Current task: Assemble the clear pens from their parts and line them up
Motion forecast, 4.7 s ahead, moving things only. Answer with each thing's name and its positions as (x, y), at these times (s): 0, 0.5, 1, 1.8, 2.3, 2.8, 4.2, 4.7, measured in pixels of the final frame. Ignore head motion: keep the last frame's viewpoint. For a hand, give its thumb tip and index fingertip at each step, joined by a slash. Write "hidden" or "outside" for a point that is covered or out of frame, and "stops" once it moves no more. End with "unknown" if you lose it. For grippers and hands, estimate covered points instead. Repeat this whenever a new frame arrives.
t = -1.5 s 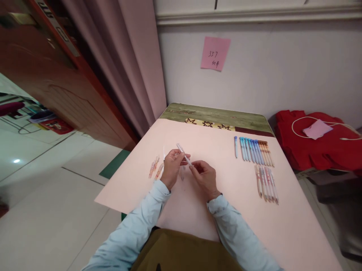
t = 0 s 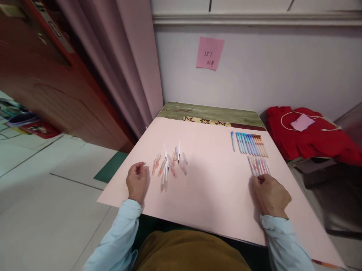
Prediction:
white pen refill: (179, 151) (179, 151) (179, 151) (181, 147) (182, 145) (154, 158) (168, 156) (172, 157)
left hand: (147, 167)/(144, 164) (147, 167)/(144, 164) (145, 168)/(143, 165) (182, 146)/(178, 145) (182, 139)/(180, 140) (155, 155)/(154, 159) (169, 152)/(168, 155) (175, 155)/(173, 157)
right hand: (256, 177)/(259, 180) (212, 175)/(214, 178) (195, 159)/(195, 163) (194, 160)/(194, 163) (194, 159)/(194, 164) (184, 171)/(188, 169) (186, 177)/(184, 175) (183, 177)/(185, 176)

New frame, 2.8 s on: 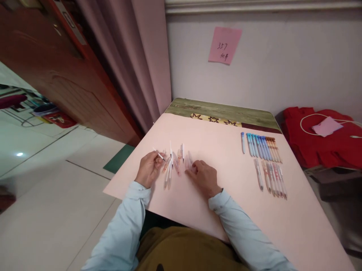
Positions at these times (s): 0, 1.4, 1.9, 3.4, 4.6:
white pen refill: (159, 154) (173, 153) (178, 155) (202, 154) (196, 157)
clear pen grip section: (187, 169) (188, 172) (188, 173) (201, 165) (197, 167)
clear printed pen barrel: hidden hidden hidden (179, 155) (184, 148)
left hand: (160, 151)/(159, 155) (174, 150)/(173, 153) (180, 153)/(178, 155) (173, 150)/(173, 151) (187, 146)/(181, 149)
right hand: (189, 170)/(193, 169) (191, 176)/(189, 174) (187, 177)/(189, 175) (202, 164)/(199, 161) (198, 168)/(195, 165)

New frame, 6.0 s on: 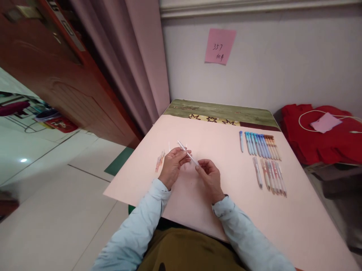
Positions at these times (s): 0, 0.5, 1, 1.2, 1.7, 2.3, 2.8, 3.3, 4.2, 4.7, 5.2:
clear pen grip section: (196, 163) (200, 163) (199, 163) (199, 164) (197, 163) (197, 164) (196, 166) (193, 165) (255, 173) (259, 177) (262, 186)
clear printed pen barrel: (183, 148) (185, 149) (184, 149) (183, 149) (185, 148) (185, 148) (186, 149) (185, 150) (252, 161) (256, 165) (257, 168)
left hand: (187, 151)/(186, 150) (191, 152)/(188, 152) (189, 152)/(187, 152) (190, 152)/(187, 152) (190, 151)/(187, 152) (191, 152)/(189, 153) (190, 153)/(189, 153) (190, 155)/(188, 155) (208, 183)/(207, 184) (194, 191)/(195, 194) (163, 172)/(162, 173)
right hand: (197, 167)/(199, 164) (204, 160)/(200, 169) (201, 162)/(199, 169) (201, 162)/(198, 167) (198, 165)/(198, 168) (200, 163)/(196, 168) (194, 168)/(196, 168) (195, 168)/(192, 173) (256, 177)/(259, 183) (260, 181)/(266, 189) (203, 167)/(204, 169)

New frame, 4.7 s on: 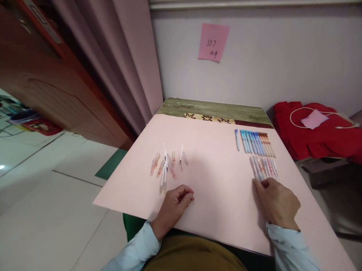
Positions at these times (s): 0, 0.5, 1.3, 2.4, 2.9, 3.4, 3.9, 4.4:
clear pen grip section: (256, 175) (259, 184) stops
white pen refill: (181, 154) (181, 154) (179, 160) (182, 146) (190, 155) (200, 159) stops
clear pen grip section: (186, 160) (186, 160) (198, 156) (192, 165) (193, 164) (198, 163) stops
left hand: (192, 195)/(193, 197) (158, 177)/(158, 177) (181, 150)/(180, 150) (183, 139)/(180, 143) (191, 150)/(189, 152) (150, 169)/(148, 171) (151, 181)/(148, 184) (148, 175)/(146, 177)
right hand: (257, 180)/(263, 187) (200, 168)/(201, 170) (200, 160)/(199, 162) (193, 168)/(190, 165) (194, 166)/(191, 164) (197, 163)/(200, 162) (195, 166)/(199, 165) (195, 166)/(197, 165)

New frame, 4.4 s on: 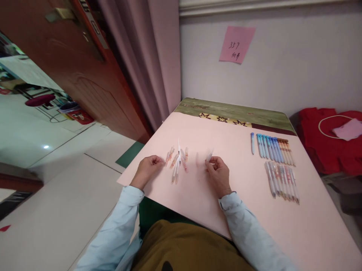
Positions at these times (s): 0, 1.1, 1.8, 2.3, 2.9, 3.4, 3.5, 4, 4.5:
white pen refill: (210, 156) (210, 148) (212, 149) (211, 150) (210, 150) (195, 155) (194, 155) (194, 154) hidden
clear pen grip section: (208, 160) (209, 156) (210, 157) (209, 158) (208, 158) (199, 163) (198, 163) (199, 163) (205, 159)
clear printed pen barrel: (168, 158) hidden hidden (168, 154) (165, 156) (179, 140) (180, 139) (185, 141) (189, 145)
left hand: (164, 163)/(162, 166) (185, 153)/(182, 156) (180, 148)/(178, 152) (168, 157)/(165, 157) (164, 162)/(162, 161) (181, 139)/(181, 142) (183, 138)/(184, 141) (189, 139)/(188, 142) (194, 145)/(191, 147)
right hand: (206, 161)/(208, 161) (207, 159)/(207, 158) (209, 159)/(208, 158) (208, 160)/(208, 159) (208, 160)/(208, 159) (201, 168)/(199, 166) (200, 168)/(198, 166) (201, 167)/(198, 166) (205, 160)/(208, 160)

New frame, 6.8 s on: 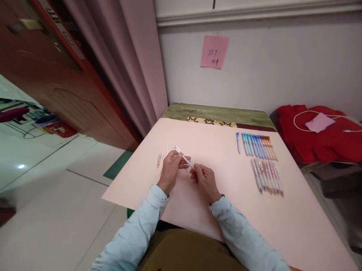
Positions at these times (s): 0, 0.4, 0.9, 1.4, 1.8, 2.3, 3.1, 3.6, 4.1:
clear pen grip section: (192, 166) (191, 166) (188, 170) (199, 172) (255, 176) (254, 175) (254, 182) stops
clear printed pen barrel: (179, 152) (180, 151) (178, 154) (193, 159) (252, 165) (251, 166) stops
left hand: (183, 152)/(182, 156) (184, 152)/(184, 157) (183, 155)/(183, 159) (194, 161)/(192, 162) (199, 173)/(197, 176) (194, 188)/(193, 191) (153, 161)/(150, 163) (169, 151)/(166, 152) (170, 143)/(167, 146)
right hand: (196, 164)/(191, 173) (195, 164)/(191, 174) (189, 170)/(189, 176) (200, 173)/(202, 176) (258, 179)/(260, 182) (254, 178)/(259, 181) (194, 168)/(197, 174) (197, 166)/(196, 170) (197, 166)/(196, 170)

